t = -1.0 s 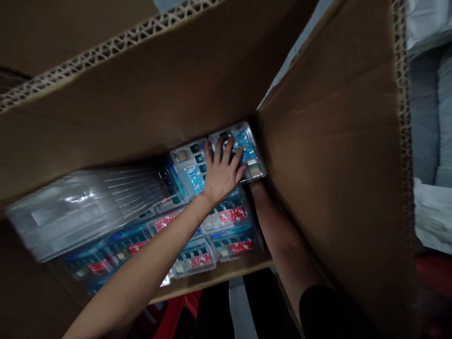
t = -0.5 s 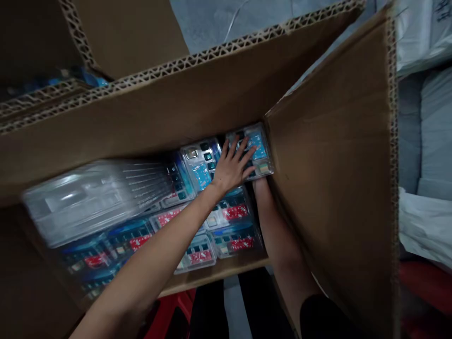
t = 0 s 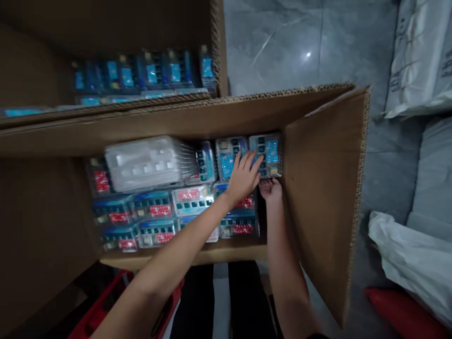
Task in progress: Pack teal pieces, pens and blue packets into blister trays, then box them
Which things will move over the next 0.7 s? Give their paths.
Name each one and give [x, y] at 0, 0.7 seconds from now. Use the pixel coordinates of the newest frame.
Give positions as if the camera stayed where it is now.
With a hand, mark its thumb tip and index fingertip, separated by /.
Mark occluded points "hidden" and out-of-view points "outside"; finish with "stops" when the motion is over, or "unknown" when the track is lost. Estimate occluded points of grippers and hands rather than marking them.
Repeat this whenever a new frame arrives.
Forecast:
small stack of blue-packet blister trays: [266, 155] [246, 160]
left hand: [258, 174]/[262, 158] [108, 152]/[139, 155]
right hand: [272, 170]/[267, 169] [189, 139]/[180, 148]

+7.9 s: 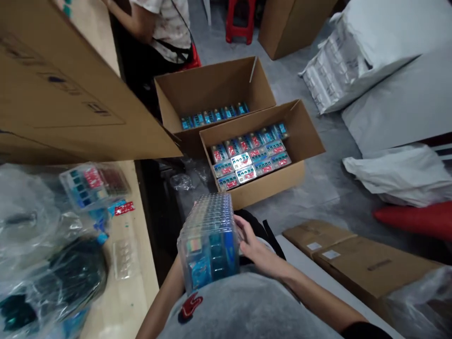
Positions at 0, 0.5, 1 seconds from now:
stack of clear filled blister trays: [210, 241] [233, 218] [250, 208]
right hand: [247, 235]/[236, 212] [247, 173]/[232, 183] [264, 173]/[249, 177]

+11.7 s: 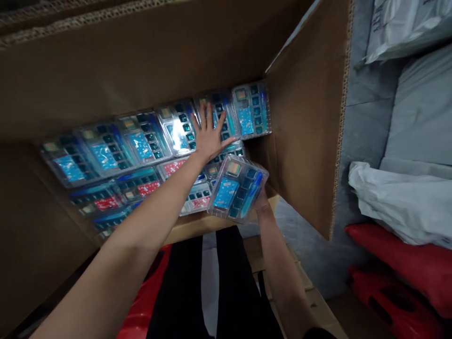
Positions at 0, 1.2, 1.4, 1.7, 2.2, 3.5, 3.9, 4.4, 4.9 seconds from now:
stack of clear filled blister trays: hidden [146, 217] [140, 210] [138, 206] [120, 221] [129, 228] [153, 218] [177, 208] [153, 224]
blister tray with blue packet: hidden [90, 238] [80, 221] [84, 195] [93, 198] stops
blister tray with blue packet: hidden hidden hidden hidden hidden hidden [149, 221] [142, 180] [147, 179]
left hand: [240, 137]/[227, 111] [74, 249]/[88, 238] [77, 229]/[77, 231] [91, 201]/[91, 208] [85, 215]/[95, 211] [107, 233]/[114, 233] [132, 231]/[132, 227] [140, 187]/[148, 193] [149, 224]/[153, 219]

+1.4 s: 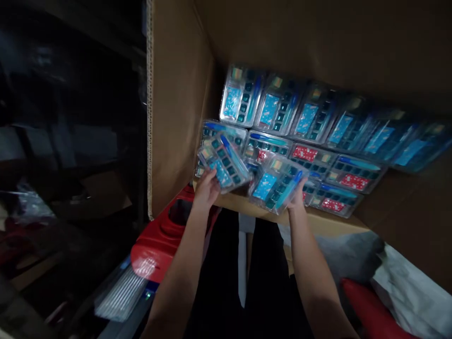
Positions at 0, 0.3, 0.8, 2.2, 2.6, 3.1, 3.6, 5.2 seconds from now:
stack of clear filled blister trays: [278, 184] [284, 180] [260, 183] [270, 195] [300, 201] [322, 204] [292, 204] [256, 194]
blister tray with blue packet: [225, 163] [221, 139] [221, 144] stops
blister tray with blue packet: hidden hidden hidden hidden [272, 196] [261, 151] stops
left hand: [219, 168]/[215, 169] [220, 146]/[219, 152] [227, 159]/[226, 158] [224, 182]/[223, 184] [266, 198]/[261, 194] [262, 158]/[264, 166] [282, 201]/[271, 195] [215, 287]/[209, 258]
right hand: [304, 173]/[279, 178] [315, 169]/[287, 173] [284, 165]/[261, 175] [293, 183]/[264, 189] [304, 196]/[282, 192] [333, 202]/[314, 193] [293, 203]/[287, 200] [230, 293]/[235, 279]

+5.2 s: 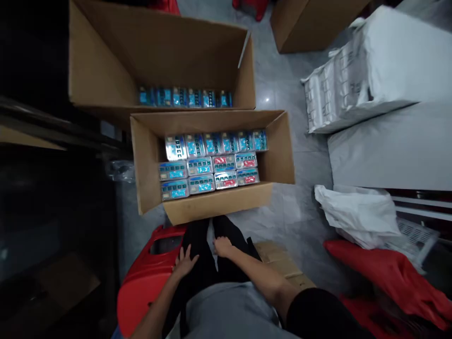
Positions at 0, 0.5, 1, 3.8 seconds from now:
left hand: [201, 258]/[192, 247] [166, 302]/[171, 286] [30, 320]/[49, 307] [147, 266]/[149, 263]

